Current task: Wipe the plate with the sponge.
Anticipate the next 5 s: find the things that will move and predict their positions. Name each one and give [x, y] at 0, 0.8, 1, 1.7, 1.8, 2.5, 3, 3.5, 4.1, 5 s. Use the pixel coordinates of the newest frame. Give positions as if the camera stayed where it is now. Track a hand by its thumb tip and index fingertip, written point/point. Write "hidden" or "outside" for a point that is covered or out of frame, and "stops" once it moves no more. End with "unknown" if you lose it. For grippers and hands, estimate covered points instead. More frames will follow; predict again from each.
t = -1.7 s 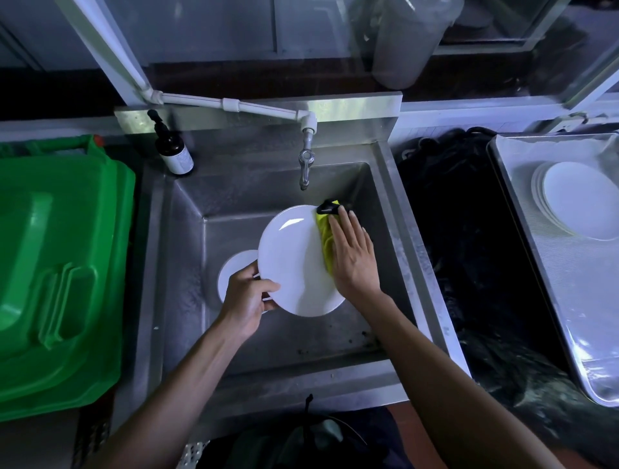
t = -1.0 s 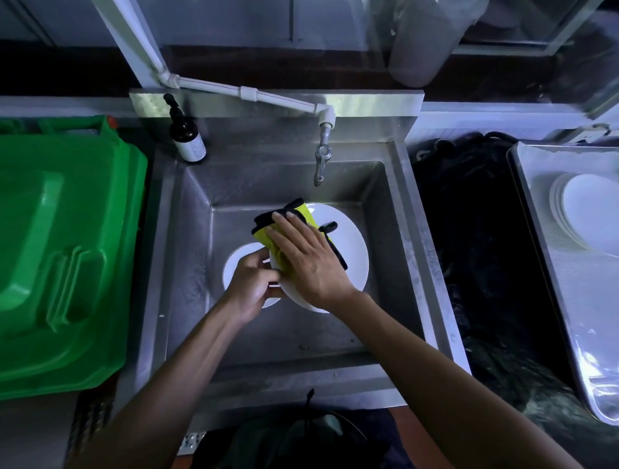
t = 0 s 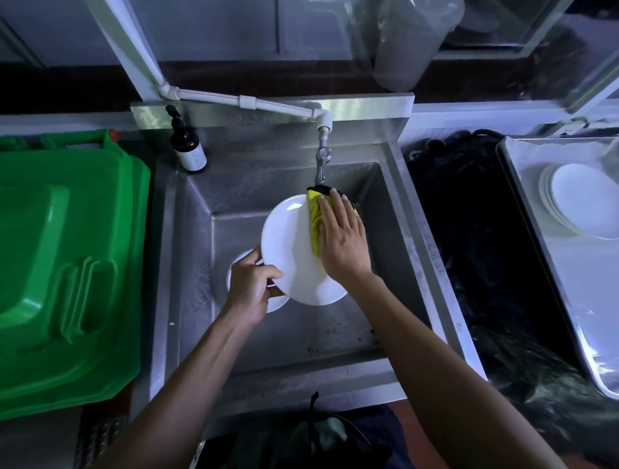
white round plate: [309, 250] [311, 236] [305, 234] [304, 244] [304, 248] [316, 262] [324, 263] [352, 234] [361, 231] [356, 230]
yellow sponge cloth with black trim: [324, 219] [311, 248] [306, 256] [346, 268] [348, 267] [355, 246] [350, 235] [383, 218] [392, 230] [382, 250]
left hand: [283, 277]/[287, 249] [286, 275]/[293, 249] [277, 275]/[282, 244] [273, 279]/[279, 254] [271, 280]/[278, 259] [276, 270]/[288, 258] [290, 259]/[303, 251] [310, 246]/[311, 253] [337, 230]/[343, 232] [344, 238]/[349, 231]
right hand: [327, 224]/[325, 196] [298, 266]/[301, 240] [297, 275]/[299, 249] [346, 261]/[360, 239] [349, 258]/[360, 236] [354, 237]/[357, 217] [351, 231]/[349, 212] [394, 225]/[391, 204] [404, 236]/[400, 214] [387, 249]/[376, 233]

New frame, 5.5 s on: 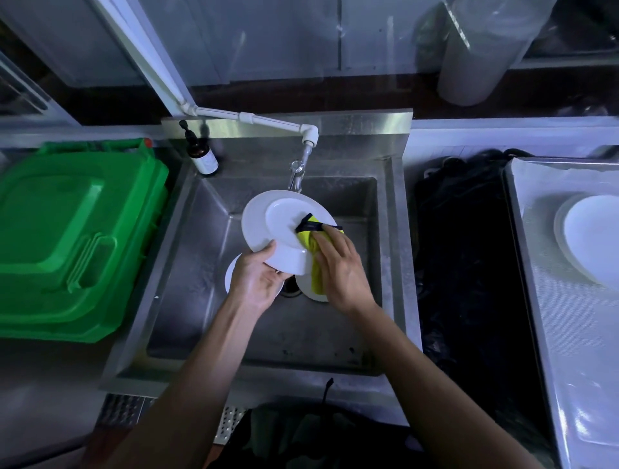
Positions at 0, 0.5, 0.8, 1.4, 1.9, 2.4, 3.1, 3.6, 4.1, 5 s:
white round plate: [289, 232] [304, 249] [312, 260] [315, 264] [313, 267] [301, 243] [290, 233] [291, 236] [296, 249] [293, 265]
yellow sponge cloth with black trim: [313, 247] [335, 236] [332, 232] [301, 235] [301, 231] [322, 234] [297, 246] [324, 246] [332, 230] [278, 238]
left hand: [280, 242]/[289, 232] [285, 265]/[293, 250] [292, 277]/[301, 262] [299, 278]/[304, 264] [298, 280]/[304, 267] [292, 258]/[296, 246] [272, 240]/[287, 235] [273, 249]/[278, 241] [271, 268]/[279, 251] [278, 274]/[286, 261]
right hand: [319, 251]/[315, 235] [342, 237]/[338, 217] [340, 228]/[334, 208] [296, 256]/[282, 238] [308, 233]/[297, 217] [328, 243]/[324, 224] [294, 266]/[291, 243] [329, 255]/[326, 236] [343, 234]/[336, 213] [287, 254]/[271, 235]

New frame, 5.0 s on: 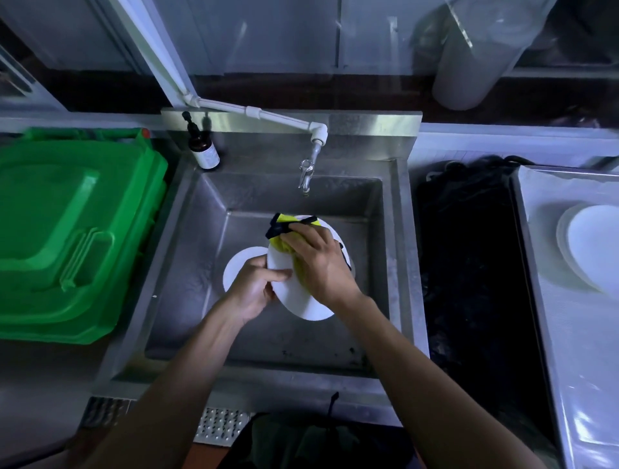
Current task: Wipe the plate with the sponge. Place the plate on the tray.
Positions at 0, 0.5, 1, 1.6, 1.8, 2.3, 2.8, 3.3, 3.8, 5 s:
white round plate: [309, 268] [302, 235] [381, 221] [581, 223] [607, 237] outside outside stops
yellow sponge cloth with black trim: [292, 239] [315, 252] [394, 282] [604, 321] outside outside outside outside [511, 275] [330, 260]
left hand: [292, 276]/[299, 263] [293, 246]/[298, 240] [350, 238]/[344, 243] [544, 236]/[594, 235] [572, 247]/outside [597, 272]/outside [574, 289]/outside [587, 289]/[603, 280] [428, 265]/[433, 264] [306, 263]/[299, 252]
right hand: [300, 256]/[285, 236] [319, 276]/[313, 246] [405, 279]/[390, 257] outside/[597, 293] outside outside outside outside [532, 272]/[504, 250] [340, 254]/[325, 249]

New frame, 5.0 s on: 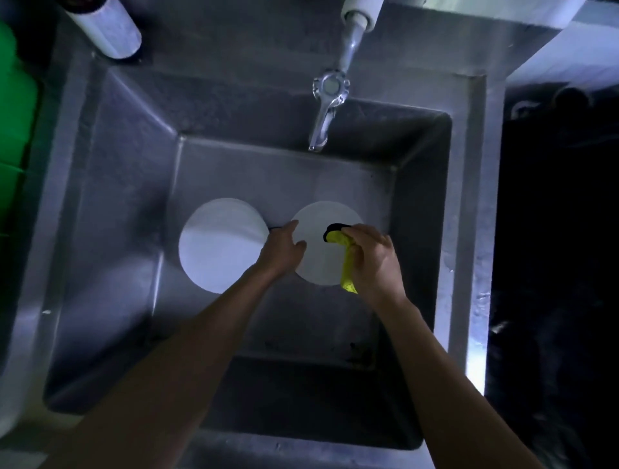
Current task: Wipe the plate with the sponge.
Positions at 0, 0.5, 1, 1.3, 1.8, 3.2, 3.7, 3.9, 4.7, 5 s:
white round plate: [327, 243] [327, 243] [330, 249] [334, 259] [339, 277] [327, 311] [281, 309] [256, 327] [219, 304] [202, 337]
yellow sponge cloth with black trim: [344, 253] [346, 255] [350, 267] [354, 280] [354, 294] [305, 226] [354, 256] [331, 298] [222, 356] [279, 329]
left hand: [303, 241]/[293, 219] [300, 234]/[292, 219] [300, 248]/[306, 241] [306, 263]/[309, 251] [312, 299]/[317, 261] [251, 358]/[277, 295] [208, 384]/[237, 320] [185, 393]/[209, 334] [151, 362]/[174, 313] [132, 399]/[155, 349]
right hand: [361, 246]/[336, 233] [355, 251]/[340, 240] [359, 259]/[348, 246] [367, 275]/[353, 259] [369, 294]/[345, 270] [300, 269]/[290, 200] [339, 307]/[341, 249] [310, 352]/[319, 289] [199, 409]/[221, 337] [260, 369]/[275, 307]

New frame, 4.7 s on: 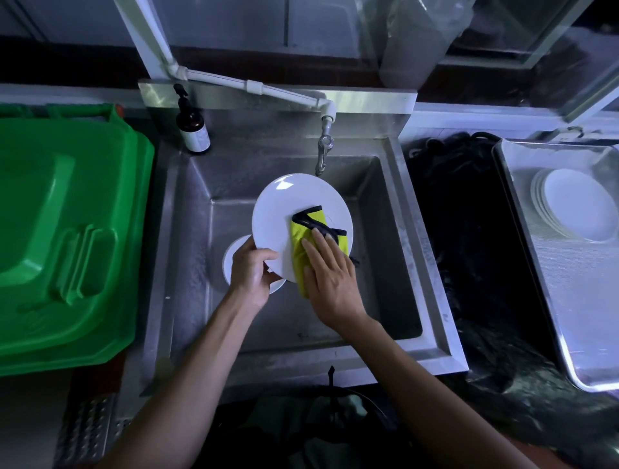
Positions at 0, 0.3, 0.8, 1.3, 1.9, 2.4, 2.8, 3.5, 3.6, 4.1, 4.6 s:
white round plate: [303, 228] [305, 232] [309, 245] [316, 252] [313, 254] [304, 243] [309, 234] [304, 228] [304, 226] [303, 229] [311, 242]
yellow sponge cloth with black trim: [313, 242] [333, 229] [331, 211] [284, 226] [291, 213] [325, 212] [329, 229] [332, 242] [338, 237] [348, 244] [354, 233]
left hand: [277, 259]/[282, 237] [280, 263]/[285, 242] [283, 274]/[291, 252] [283, 277]/[291, 253] [278, 277]/[290, 252] [280, 269]/[286, 245] [287, 266]/[291, 241] [280, 260]/[283, 236] [282, 259]/[284, 237] [275, 260]/[283, 240] [278, 253]/[293, 238]
right hand: [309, 265]/[308, 240] [330, 248]/[328, 224] [329, 234]/[322, 204] [283, 260]/[273, 225] [295, 229]/[282, 201] [325, 226]/[321, 201] [323, 251]/[321, 223] [319, 259]/[332, 234] [328, 252]/[344, 229] [346, 234]/[358, 213] [349, 221]/[352, 206]

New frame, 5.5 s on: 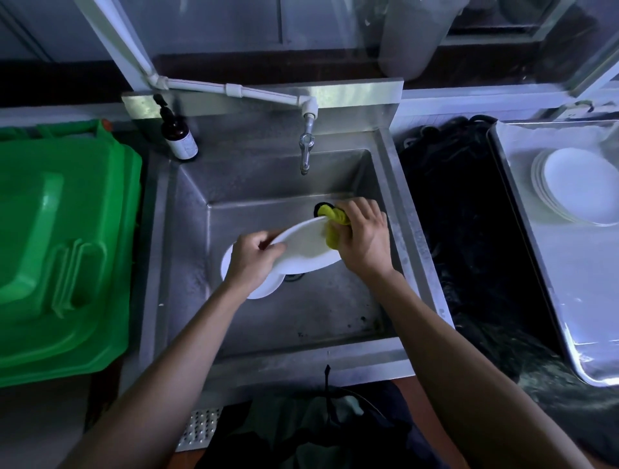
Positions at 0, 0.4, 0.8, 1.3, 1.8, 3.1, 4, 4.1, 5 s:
white round plate: [306, 246] [319, 232] [334, 230] [331, 237] [322, 236] [340, 229] [356, 253] [353, 253] [351, 244]
yellow sponge cloth with black trim: [333, 222] [351, 213] [366, 215] [368, 239] [353, 249] [361, 218] [348, 216] [342, 224] [342, 214]
left hand: [281, 248]/[294, 238] [286, 245]/[305, 253] [303, 226]/[325, 237] [317, 244]/[313, 236] [320, 247]/[311, 237] [333, 251]/[335, 232] [349, 266]/[343, 251] [345, 268]/[339, 253] [348, 260]/[342, 242]
right hand: [336, 218]/[339, 212] [363, 213]/[359, 204] [378, 214]/[373, 208] [380, 241]/[366, 225] [358, 248]/[347, 228] [370, 217]/[361, 203] [347, 238]/[321, 220] [341, 253]/[315, 235] [349, 211]/[338, 196]

